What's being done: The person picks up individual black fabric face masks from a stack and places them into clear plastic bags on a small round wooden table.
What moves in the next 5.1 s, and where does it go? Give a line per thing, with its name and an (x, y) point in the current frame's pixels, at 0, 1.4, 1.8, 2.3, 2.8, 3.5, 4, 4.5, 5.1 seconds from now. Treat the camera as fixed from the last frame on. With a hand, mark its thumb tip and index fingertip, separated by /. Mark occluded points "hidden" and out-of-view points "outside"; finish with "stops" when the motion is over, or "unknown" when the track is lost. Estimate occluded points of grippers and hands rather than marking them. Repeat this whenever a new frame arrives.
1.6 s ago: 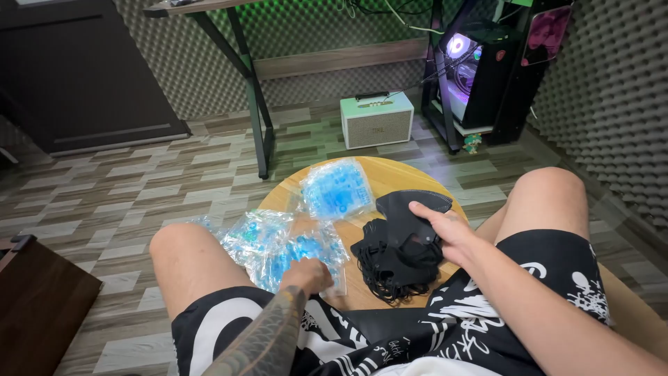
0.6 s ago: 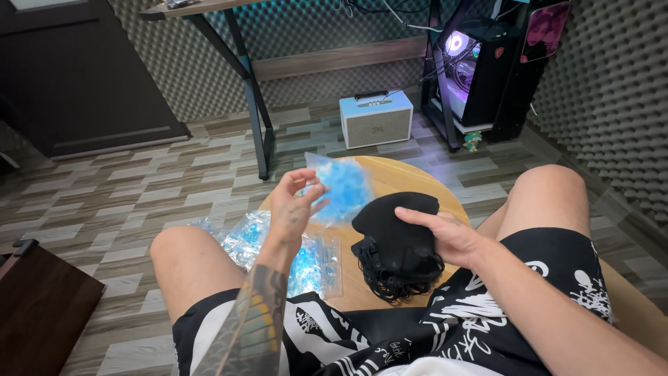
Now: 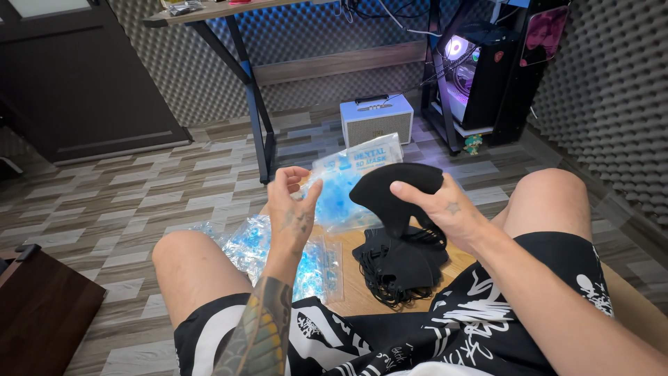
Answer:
bunch of black face masks: (397, 194) (396, 192) (391, 194) (384, 193) (387, 192) (401, 194) (417, 190) stops
clear plastic bag with blue print: (353, 183) (354, 186) (360, 186) (357, 185) (355, 185) (360, 199) (371, 201) (374, 202) (378, 205)
left hand: (322, 182)/(306, 175) (354, 158)/(340, 156) (378, 157)/(363, 150) (364, 155)/(359, 152) (342, 150)/(339, 153) (352, 164)/(349, 147) (339, 159)/(350, 149) (370, 180)/(359, 160) (378, 155)/(376, 167)
right hand: (380, 189)/(383, 178) (389, 188)/(379, 181) (385, 192)/(366, 180) (378, 194)/(364, 181) (382, 186)/(374, 174) (395, 190)/(391, 179) (409, 185)/(405, 181) (417, 182)/(410, 178) (420, 180)/(405, 177)

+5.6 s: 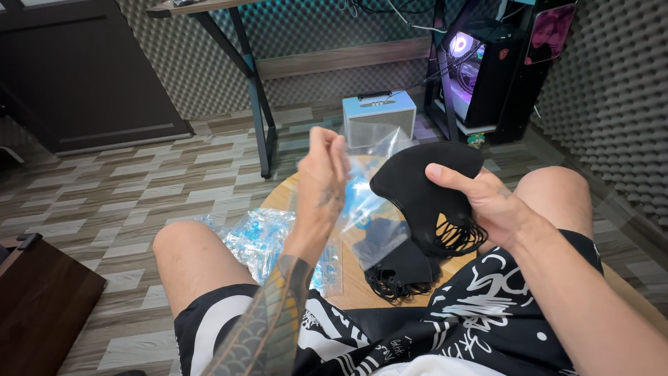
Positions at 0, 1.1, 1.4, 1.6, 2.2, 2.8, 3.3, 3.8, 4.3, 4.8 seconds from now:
bunch of black face masks: (425, 187) (402, 174) (418, 168) (425, 163) (409, 191) (425, 152) (423, 154) (399, 188) (380, 199) (372, 193)
clear plastic bag with blue print: (374, 201) (359, 219) (370, 210) (366, 192) (355, 199) (361, 199) (359, 194) (364, 207) (368, 213) (355, 205)
left hand: (340, 139)/(342, 148) (362, 148)/(363, 157) (320, 114)/(325, 129) (362, 166)/(361, 159) (361, 167)/(362, 170) (376, 182)/(368, 173) (380, 185)/(371, 169) (385, 191)/(373, 159) (380, 214)/(371, 171) (357, 216)/(343, 171)
right hand: (428, 178)/(417, 172) (385, 168)/(373, 150) (412, 152)/(408, 146) (418, 144)/(414, 141) (399, 185)/(387, 181) (408, 139)/(406, 141) (385, 158)/(410, 167) (387, 180)/(389, 186) (368, 192)/(365, 194) (372, 160)/(393, 188)

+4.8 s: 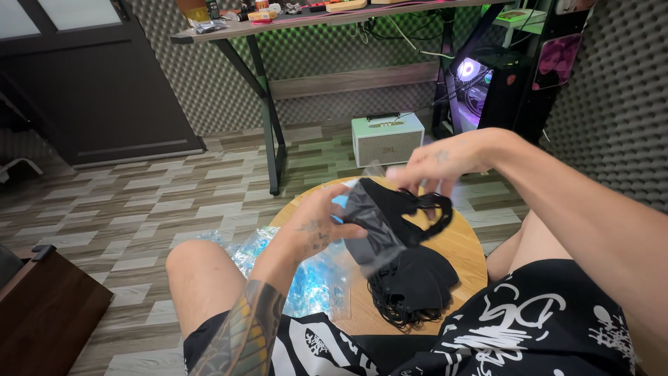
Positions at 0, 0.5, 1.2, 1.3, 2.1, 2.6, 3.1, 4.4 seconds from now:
bunch of black face masks: (384, 217) (384, 214) (377, 261) (374, 261) (363, 233) (370, 230) (386, 191) outside
clear plastic bag with blue print: (367, 228) (371, 219) (377, 256) (374, 254) (361, 228) (368, 224) (379, 187) outside
left hand: (369, 239)/(356, 194) (368, 231)/(356, 200) (399, 244)/(387, 182) (395, 246)/(381, 184) (374, 240)/(366, 189) (370, 231)/(355, 185) (384, 189)/(368, 184) (370, 258)/(370, 258)
right hand: (385, 186)/(406, 213) (387, 178)/(405, 213) (379, 235)/(390, 235) (373, 236)/(390, 232) (396, 161)/(401, 203) (381, 189)/(371, 189) (433, 194)/(406, 198) outside/(661, 315)

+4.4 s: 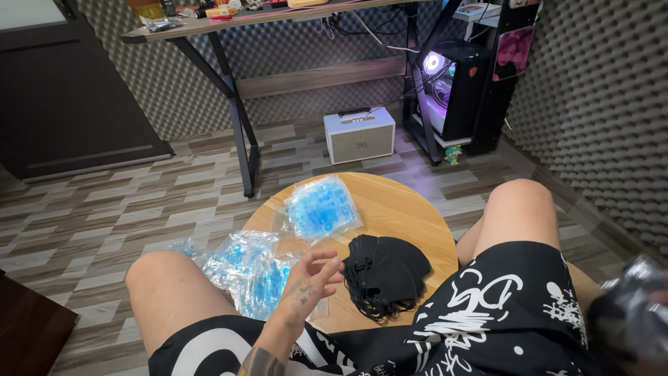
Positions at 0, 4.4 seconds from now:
left hand: (338, 254)/(339, 255) (335, 271)/(337, 272)
right hand: (618, 288)/(608, 283) (553, 107)/(536, 75)

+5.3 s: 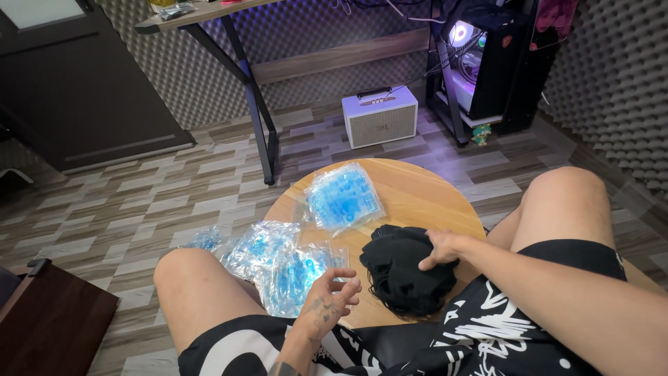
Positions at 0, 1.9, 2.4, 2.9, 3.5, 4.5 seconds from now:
stack of clear bags with blue print: hidden hidden hidden hidden (359, 194) (289, 288)
left hand: (357, 276)/(357, 276) (359, 276)/(357, 277) (358, 271)/(355, 272) (337, 263)/(331, 262) (331, 197)/(316, 194) (299, 248)/(267, 232)

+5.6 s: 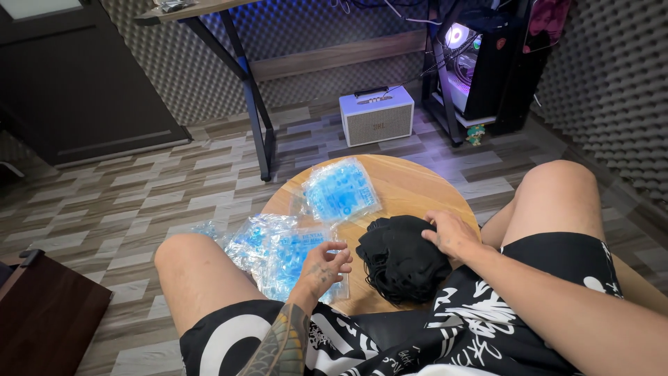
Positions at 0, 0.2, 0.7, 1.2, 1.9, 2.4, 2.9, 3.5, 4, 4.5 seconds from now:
black fabric face mask: (409, 240) (408, 236) (368, 252) (348, 243) (356, 246) (351, 244) (349, 241) (360, 246) (363, 250) (353, 239)
black fabric face mask: hidden hidden hidden (408, 248) (408, 248) (413, 246) (424, 191) (369, 244) (369, 250) (358, 239)
left hand: (349, 249)/(345, 247) (354, 243)/(348, 240) (374, 241)/(372, 238) (346, 233)/(338, 227) (347, 237)/(349, 233) (345, 236)/(343, 231) (334, 233)/(333, 232) (359, 242)/(359, 227) (359, 242)/(361, 228) (350, 240)/(358, 236)
right hand: (425, 233)/(425, 228) (424, 222)/(423, 216) (372, 234)/(370, 225) (412, 247)/(415, 233) (422, 258)/(432, 233) (432, 236)/(433, 228) (445, 189)/(444, 181) (387, 227)/(390, 223) (378, 232)/(376, 225) (395, 224)/(397, 220)

